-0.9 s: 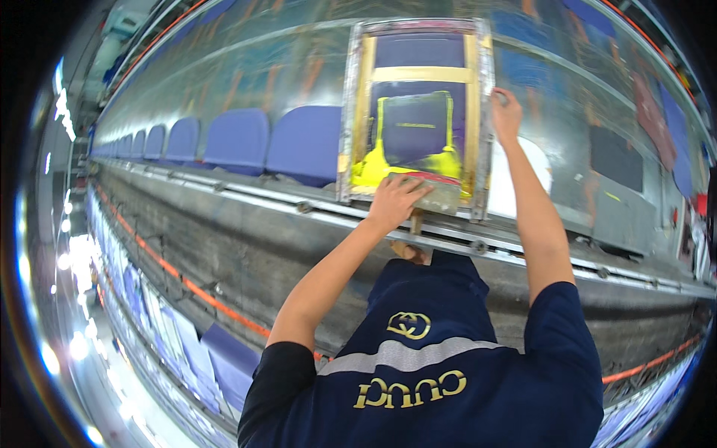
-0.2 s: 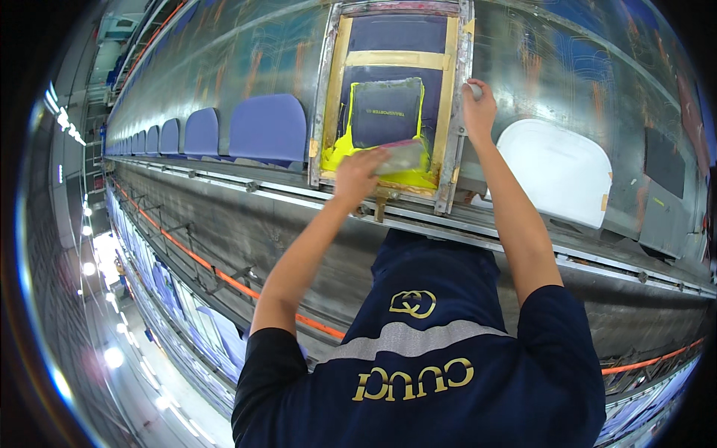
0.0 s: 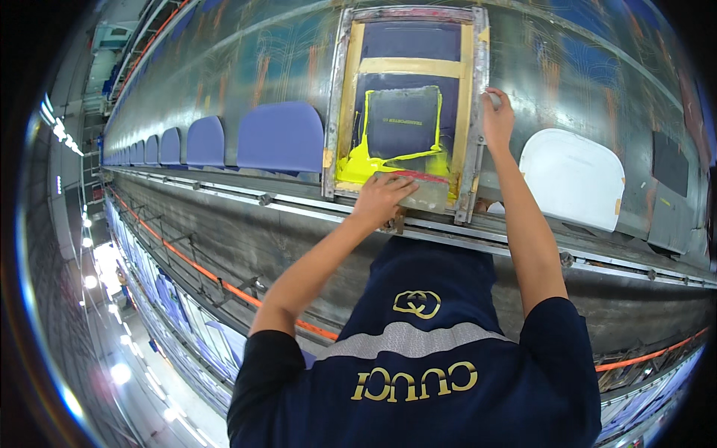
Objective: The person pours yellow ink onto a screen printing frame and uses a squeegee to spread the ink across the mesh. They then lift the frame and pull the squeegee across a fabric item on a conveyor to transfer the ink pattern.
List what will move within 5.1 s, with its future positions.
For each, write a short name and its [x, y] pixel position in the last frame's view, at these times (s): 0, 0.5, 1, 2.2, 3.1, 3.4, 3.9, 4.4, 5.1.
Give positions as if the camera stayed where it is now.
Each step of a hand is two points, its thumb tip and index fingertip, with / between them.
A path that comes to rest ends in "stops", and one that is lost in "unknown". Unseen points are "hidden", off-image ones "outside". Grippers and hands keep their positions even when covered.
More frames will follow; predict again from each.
screen printing frame: [406, 110] [407, 112] [420, 108] [405, 109] [395, 103] [303, 102] [309, 102] [338, 95] [341, 83]
squeegee with red blade: [417, 190] [389, 146] [392, 139] [406, 137] [390, 170] [306, 165] [296, 169] [286, 167] [277, 168]
left hand: [393, 204]/[413, 184] [374, 158]/[377, 145] [368, 158]/[366, 143] [382, 142]/[401, 132] [368, 185]/[384, 162] [296, 187]/[305, 161] [273, 183]/[290, 162] [277, 172]/[279, 158] [276, 173]/[275, 157]
right hand: [485, 96]/[487, 93] [497, 95]/[495, 89] [503, 93]/[500, 91] [495, 99]/[491, 96] [485, 80]/[482, 77] [379, 80]/[378, 76] [358, 93]/[361, 89] [347, 96]/[361, 85] [337, 100]/[347, 94]

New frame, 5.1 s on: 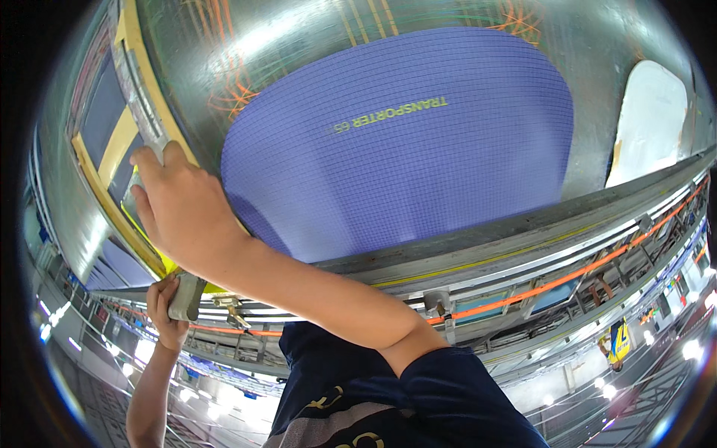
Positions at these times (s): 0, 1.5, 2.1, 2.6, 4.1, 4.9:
screen printing frame: [125, 162] [135, 147] [129, 164] [124, 151] [125, 150] [131, 164]
right hand: [146, 195]/[151, 165] [150, 195]/[157, 175] [149, 200]/[155, 171] [152, 203]/[153, 170] [156, 194]/[157, 182] [164, 193]/[153, 170]

